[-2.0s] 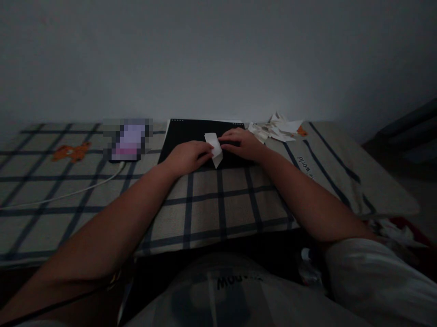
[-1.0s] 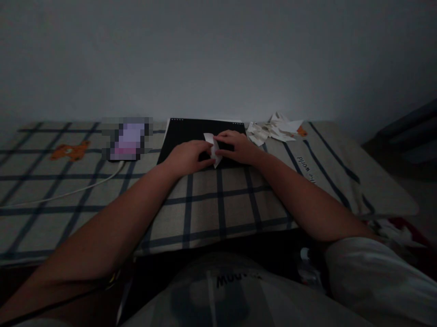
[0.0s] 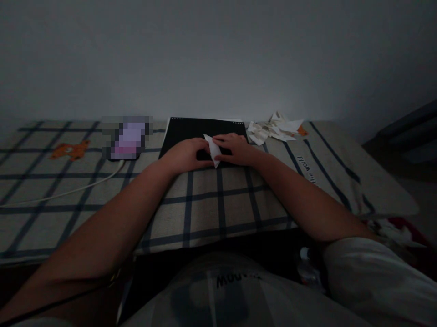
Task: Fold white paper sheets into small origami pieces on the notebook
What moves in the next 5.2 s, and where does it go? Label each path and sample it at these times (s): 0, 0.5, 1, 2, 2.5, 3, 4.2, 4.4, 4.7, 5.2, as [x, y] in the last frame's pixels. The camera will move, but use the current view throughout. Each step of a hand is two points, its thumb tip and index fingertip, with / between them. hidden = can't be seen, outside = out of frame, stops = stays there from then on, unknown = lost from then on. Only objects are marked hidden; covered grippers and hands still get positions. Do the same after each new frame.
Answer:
left hand: [215, 164]/[210, 157] [212, 158]/[209, 157] [217, 160]/[208, 152] [212, 158]/[207, 138] [212, 158]/[210, 141] [211, 158]/[212, 144] stops
right hand: [214, 158]/[210, 142] [215, 159]/[210, 145] [214, 159]/[209, 143] [215, 160]/[207, 145] [218, 159]/[212, 149] [216, 159]/[214, 148] [216, 153]/[211, 150] [215, 153]/[211, 149] [216, 152]/[208, 148] [213, 148]/[205, 137]

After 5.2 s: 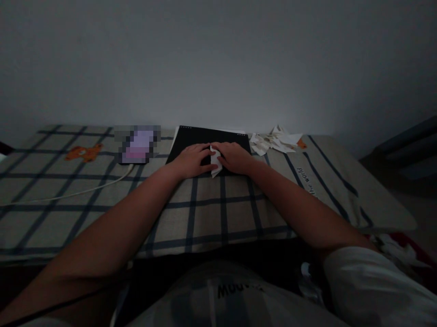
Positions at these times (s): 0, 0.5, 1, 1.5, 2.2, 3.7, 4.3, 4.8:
right hand: [218, 157]/[210, 146] [218, 157]/[207, 142] [223, 156]/[214, 152] [222, 155]/[213, 152] [222, 160]/[215, 160] [218, 166]/[215, 160] [218, 162]/[216, 162] [221, 170]/[216, 169]

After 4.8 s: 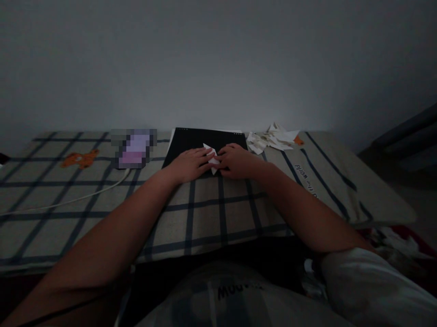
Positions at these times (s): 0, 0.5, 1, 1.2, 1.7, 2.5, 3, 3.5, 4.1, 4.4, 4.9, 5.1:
white folded origami paper: [212, 158] [212, 156] [209, 152] [209, 152] [208, 151] [209, 151] [209, 152] [209, 152] [212, 153] [209, 152] [203, 139] [205, 142]
right hand: [219, 171]/[214, 169] [219, 161]/[217, 161] [220, 156]/[216, 156] [219, 155]/[216, 156] [221, 163]/[216, 158] [219, 161]/[213, 158] [220, 161]/[213, 158] [219, 164]/[216, 159] [226, 152]/[219, 153] [222, 153]/[218, 153] [213, 149]/[213, 151] [210, 152]/[211, 154]

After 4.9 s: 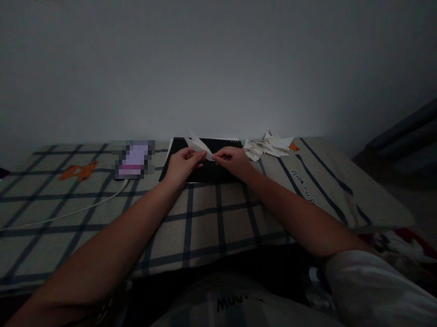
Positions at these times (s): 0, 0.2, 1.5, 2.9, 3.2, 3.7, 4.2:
white folded origami paper: [201, 148] [203, 151] [208, 157] [209, 162] stops
left hand: [209, 152]/[203, 154] [211, 154]/[206, 151] [206, 163]/[203, 149] [210, 172]/[207, 159] [212, 171]/[206, 158] [210, 177]/[208, 159] [207, 175]/[208, 166]
right hand: [211, 158]/[212, 159] [208, 161]/[209, 163] [215, 158]/[222, 168] [217, 170]/[212, 169] [217, 171]/[214, 173] [221, 171]/[214, 168] [217, 175]/[216, 172]

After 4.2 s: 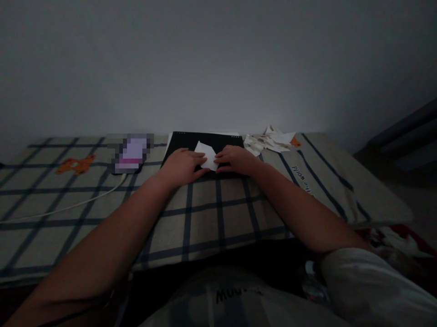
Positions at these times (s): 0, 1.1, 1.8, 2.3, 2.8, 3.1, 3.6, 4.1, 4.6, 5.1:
right hand: [216, 171]/[215, 167] [223, 154]/[221, 156] [227, 153]/[228, 156] [219, 163]/[217, 164] [217, 163]/[214, 164] [216, 162]/[217, 163] [222, 166]/[221, 167] [221, 165]/[222, 166] [217, 165]/[215, 165] [215, 165]/[211, 166]

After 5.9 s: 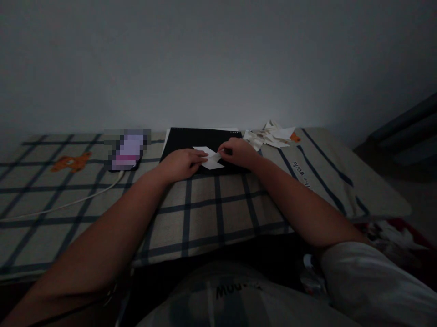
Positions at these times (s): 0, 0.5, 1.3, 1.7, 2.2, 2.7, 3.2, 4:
white folded origami paper: [210, 158] [213, 159] [211, 157] [210, 156] [210, 156] [211, 156] [210, 156] [221, 142]
left hand: [200, 164]/[209, 161] [203, 166]/[212, 165] [201, 163]/[211, 163] [202, 162]/[209, 159] [202, 161]/[209, 158] [203, 161]/[209, 159] [208, 165]/[208, 159] [216, 151]/[203, 136]
right hand: [222, 153]/[218, 154] [222, 152]/[221, 154] [218, 160]/[217, 162] [214, 161]/[214, 162] [220, 162]/[221, 160] [222, 159]/[225, 162] [217, 158]/[212, 154] [233, 148]/[229, 147]

